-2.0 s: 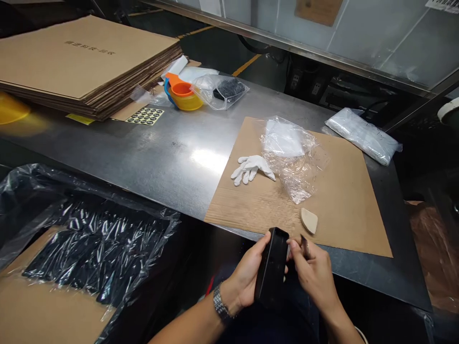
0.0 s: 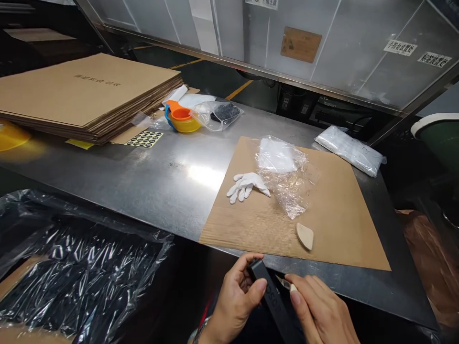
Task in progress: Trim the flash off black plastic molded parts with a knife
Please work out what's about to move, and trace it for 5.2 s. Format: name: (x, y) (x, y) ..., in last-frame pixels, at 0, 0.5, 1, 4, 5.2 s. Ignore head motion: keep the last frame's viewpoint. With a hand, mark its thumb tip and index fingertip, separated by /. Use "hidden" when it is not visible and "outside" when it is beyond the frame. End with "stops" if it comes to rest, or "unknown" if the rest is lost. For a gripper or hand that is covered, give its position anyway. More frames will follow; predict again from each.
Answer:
cream-handled utility knife: (293, 288) (294, 284) (321, 285) hidden (286, 291)
left hand: (267, 279)/(265, 260) (268, 279)/(270, 259) (264, 274)/(269, 258) (263, 283)/(262, 270) (265, 287)/(265, 272)
right hand: (295, 294)/(284, 282) (296, 289)/(287, 277) (304, 266)/(308, 279) unknown

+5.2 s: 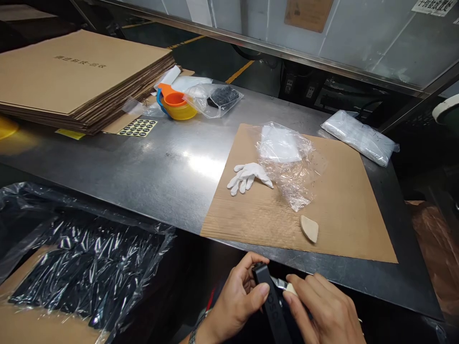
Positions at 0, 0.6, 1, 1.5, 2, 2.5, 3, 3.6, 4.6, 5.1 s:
black plastic molded housing: (273, 306) (271, 306) (272, 309) (275, 311) (280, 310) (283, 308) (283, 273) (295, 289) (296, 304) (299, 309)
cream-handled utility knife: (291, 289) (293, 276) (302, 285) (300, 276) (306, 279) (303, 273) (327, 285) (342, 289) (341, 296) (342, 300)
left hand: (269, 286)/(269, 267) (269, 284)/(269, 267) (272, 290)/(274, 272) (278, 298)/(279, 278) (277, 291)/(275, 271) (277, 285)/(274, 266) (267, 268)/(261, 261) (269, 313)/(278, 269) (264, 339)/(265, 298) (268, 295)/(274, 297)
right hand: (292, 292)/(286, 280) (295, 279)/(289, 273) (280, 283)/(276, 280) (276, 276)/(271, 281) (283, 279)/(284, 294) (284, 271)/(283, 287) (305, 294)/(298, 268) (323, 301)/(307, 285) (323, 310)/(306, 297) (323, 316)/(307, 299)

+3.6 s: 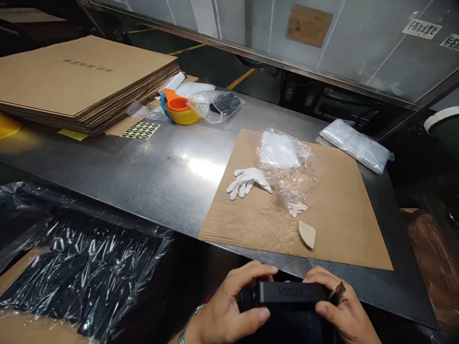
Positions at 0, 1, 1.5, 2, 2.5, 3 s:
black plastic molded housing: (292, 294) (293, 309) (295, 315) (291, 326) stops
cream-handled utility knife: (337, 294) (336, 302) (338, 305) (336, 312) (332, 310) (335, 308)
left hand: (266, 317)/(275, 273) (261, 343)/(262, 303) (265, 299)/(271, 302) (280, 321)/(266, 319) (269, 326)/(262, 321) (274, 296)/(259, 302)
right hand: (318, 307)/(303, 290) (319, 316)/(303, 303) (319, 321)/(303, 305) (317, 332)/(304, 317) (311, 328)/(304, 317) (316, 326)/(305, 314)

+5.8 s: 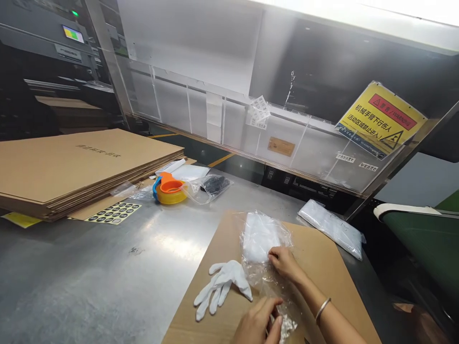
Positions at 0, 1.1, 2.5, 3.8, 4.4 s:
small clear plastic bag: hidden (261, 249) (277, 290) outside outside
right hand: (265, 258)/(266, 252) (266, 253)/(267, 248) (283, 274)/(289, 283) outside outside

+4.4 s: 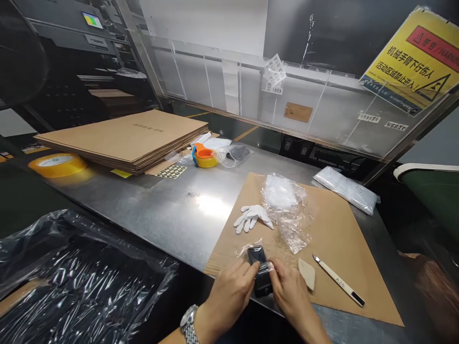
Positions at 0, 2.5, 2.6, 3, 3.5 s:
black plastic molded housing: hidden outside outside outside (298, 253)
right hand: (272, 264)/(267, 272) outside outside unknown

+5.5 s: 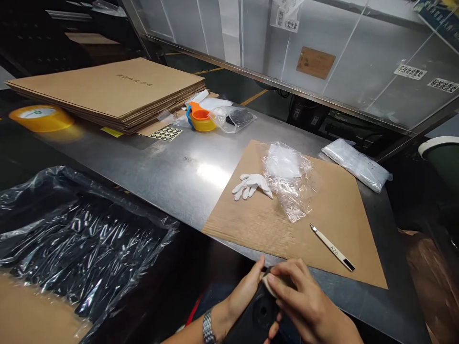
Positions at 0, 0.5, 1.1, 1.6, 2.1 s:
beige wedge-shaped pad: (269, 284) (278, 264) (248, 305) (259, 304) (302, 238)
black plastic molded housing: (261, 311) (263, 292) (255, 266) (257, 267) (256, 279)
left hand: (264, 256)/(279, 316) (263, 249)/(279, 248) (258, 238)/(266, 235) (252, 237)/(262, 244) (269, 259)/(264, 252)
right hand: (285, 298)/(265, 276) (281, 284)/(270, 261) (259, 313)/(251, 282) (263, 315)/(256, 299) (303, 240)/(304, 228)

